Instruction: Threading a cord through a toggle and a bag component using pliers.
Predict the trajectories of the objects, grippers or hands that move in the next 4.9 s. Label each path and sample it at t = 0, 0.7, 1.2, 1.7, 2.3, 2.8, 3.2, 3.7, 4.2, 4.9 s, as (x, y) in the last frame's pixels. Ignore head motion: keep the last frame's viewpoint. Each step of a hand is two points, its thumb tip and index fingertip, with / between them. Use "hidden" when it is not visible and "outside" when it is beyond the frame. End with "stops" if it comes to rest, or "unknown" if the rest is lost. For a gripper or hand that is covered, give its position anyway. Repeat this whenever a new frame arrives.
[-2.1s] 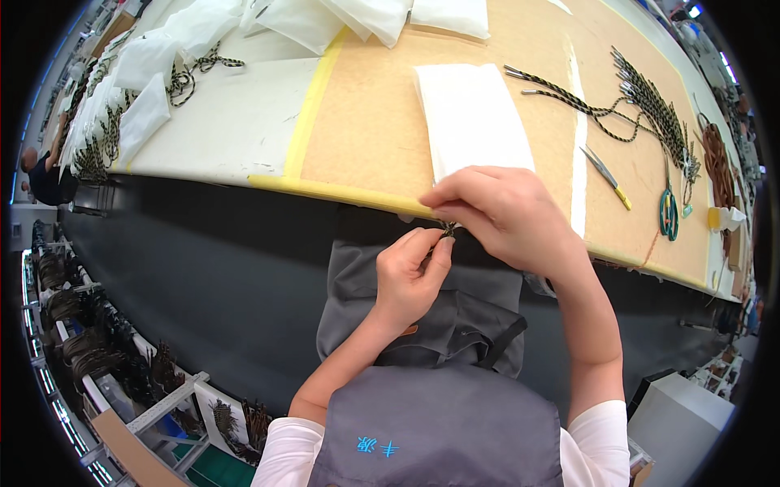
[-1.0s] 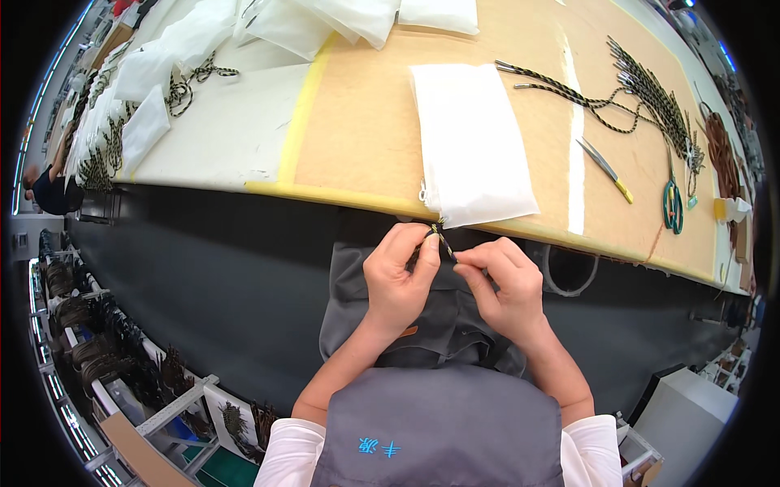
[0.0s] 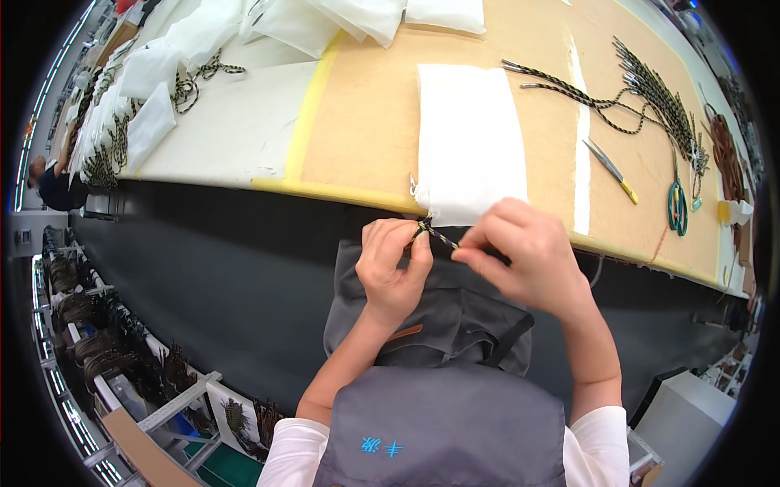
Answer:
white fabric pouch: (470, 142) (474, 124) (477, 142) (483, 147) stops
black and yellow braided cord: (429, 229) (434, 232) (438, 234) (447, 240) (459, 250) (461, 246) (462, 247) (463, 246) stops
left hand: (423, 237)/(420, 231) (417, 239)/(416, 230) (439, 246)/(435, 244) (444, 243)/(439, 243) (451, 258)/(457, 252) (455, 258)/(450, 252) (452, 258)/(450, 253) (456, 259)/(455, 255) (464, 258)/(461, 248) (466, 249)/(464, 243)
right hand: (465, 254)/(477, 247) (409, 210)/(415, 210) (476, 234)/(470, 218) (466, 256)/(470, 252) (468, 246)/(478, 249) (469, 257)/(477, 257) (474, 260)/(478, 252) (469, 256)/(478, 242) (475, 257)/(465, 243) (584, 202)/(576, 204)

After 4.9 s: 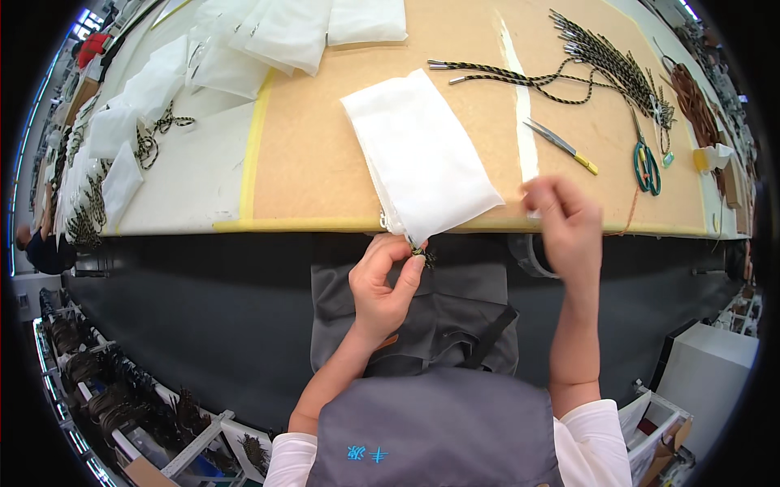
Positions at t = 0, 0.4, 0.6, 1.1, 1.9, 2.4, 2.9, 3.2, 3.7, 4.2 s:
metal tweezers with yellow end: (562, 145) (528, 201) (452, 293) (449, 283) (450, 274) stops
left hand: (420, 257)/(417, 252) (407, 251)/(419, 239) (407, 249)/(421, 238) (405, 252)/(418, 240) (399, 241)/(426, 241) (402, 243)/(427, 245) (402, 245)/(424, 245) (404, 249)/(421, 245) (401, 250)/(416, 245) (401, 243)/(429, 242)
right hand: (533, 188)/(527, 191) (532, 214)/(532, 208) (463, 290)/(451, 288) (458, 282)/(440, 290) (454, 274)/(444, 276) (454, 278)/(439, 288) (449, 281)/(442, 282) (449, 280)/(443, 281) (440, 276)/(437, 277) (448, 275)/(435, 277)

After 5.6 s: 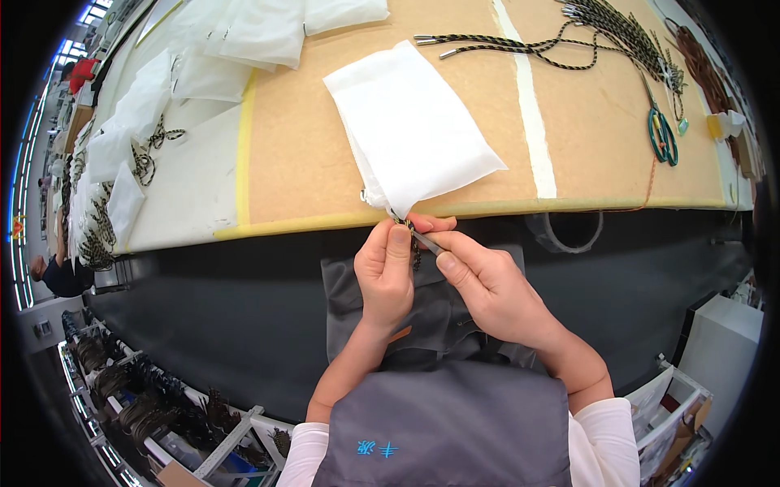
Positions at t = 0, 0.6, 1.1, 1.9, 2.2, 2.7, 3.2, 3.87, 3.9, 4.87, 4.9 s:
metal tweezers with yellow end: (441, 253) (445, 255) (446, 251) (440, 254) (438, 254) (436, 237) (434, 247) (423, 237) (422, 238) (433, 247) (434, 248)
left hand: (397, 224)/(427, 227) (392, 224)/(425, 228) (391, 222)/(427, 223) (383, 223)/(419, 226) (381, 224)/(416, 228) (392, 224)/(425, 217) (380, 217)/(418, 221) (379, 217)/(417, 218) (378, 216)/(416, 219) (384, 208)/(426, 220) (386, 208)/(427, 219)
right hand: (447, 260)/(432, 241) (450, 262)/(424, 247) (446, 260)/(428, 246) (444, 259)/(413, 250) (443, 258)/(414, 261) (458, 254)/(438, 231) (440, 254)/(427, 240) (437, 252)/(427, 237) (434, 251)/(424, 241) (438, 256)/(437, 248) (436, 257)/(434, 252)

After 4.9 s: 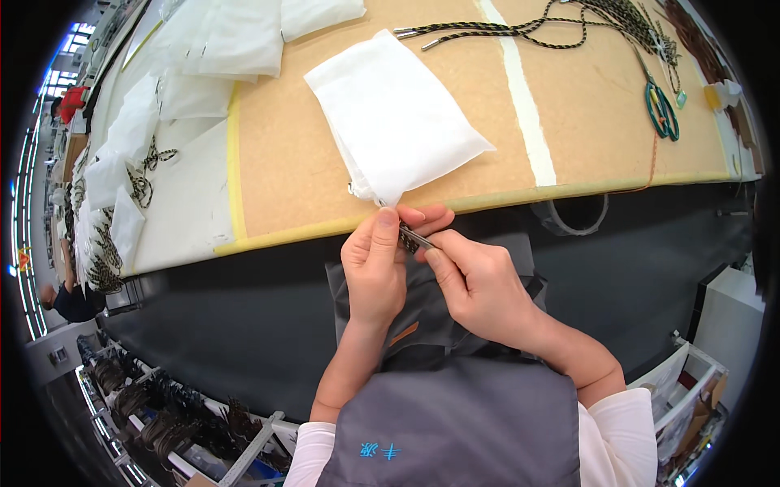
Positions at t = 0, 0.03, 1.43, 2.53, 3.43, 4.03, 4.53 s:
metal tweezers with yellow end: (430, 247) (431, 248) (416, 254) (446, 257) (437, 235) (439, 252) (439, 252)
left hand: (376, 212)/(421, 220) (378, 212)/(422, 219) (365, 207)/(404, 215) (371, 211)/(416, 187) (373, 213)/(409, 200) (369, 217)/(407, 215) (367, 217)/(407, 215)
right hand: (436, 256)/(435, 247) (434, 257)/(431, 252) (425, 253)/(430, 286) (453, 245)/(448, 271) (445, 244)/(440, 250) (449, 256)/(435, 259) (448, 254)/(436, 271)

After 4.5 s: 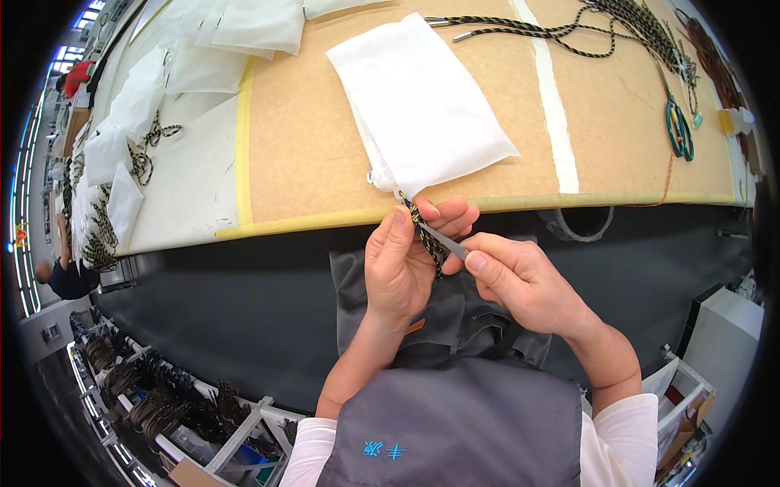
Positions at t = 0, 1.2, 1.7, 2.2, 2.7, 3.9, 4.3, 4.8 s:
metal tweezers with yellow end: (461, 252) (448, 247) (446, 241) (454, 248) (453, 244) (427, 236) (423, 248) (429, 247)
right hand: (471, 255)/(455, 271) (460, 243)/(446, 273) (457, 242)/(441, 256) (464, 248)/(444, 274) (467, 238)/(459, 269) (434, 249)/(443, 262) (435, 247)/(439, 276) (441, 257)/(425, 274)

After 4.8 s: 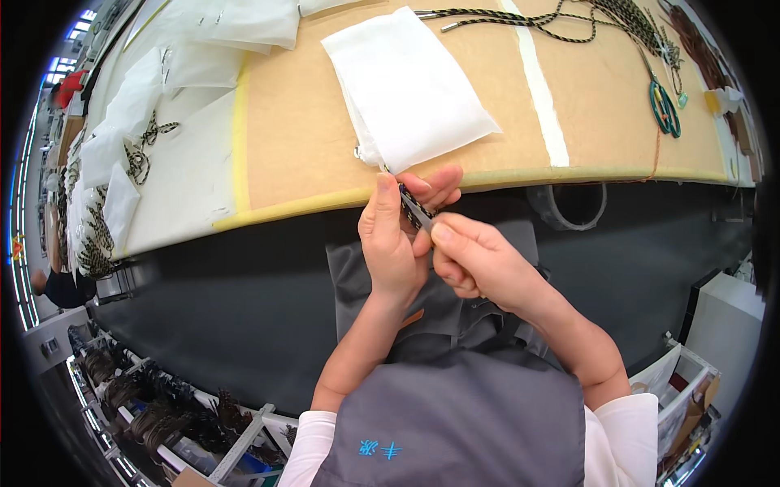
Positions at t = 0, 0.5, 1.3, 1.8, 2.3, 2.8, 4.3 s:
white fabric pouch: (406, 89) (406, 98) (404, 96) (403, 98) (411, 97) (424, 104) (61, 160)
black and yellow braided cord: (408, 209) (422, 220) (425, 219) (422, 226) (439, 205) (487, 212) (74, 240)
metal tweezers with yellow end: (427, 223) (450, 250) (450, 227) (484, 157) (513, 92) stops
left hand: (373, 180)/(421, 184) (380, 195)/(436, 184) (396, 199)/(430, 204) (404, 221)/(454, 210) (453, 248)/(455, 233) (452, 210)/(458, 200) (81, 202)/(87, 213)
right hand: (439, 231)/(424, 251) (466, 244)/(443, 272) (457, 244)/(467, 246) (630, 120)/(630, 86) (428, 214)/(439, 190) (474, 216)/(484, 197) (410, 230)/(400, 186)

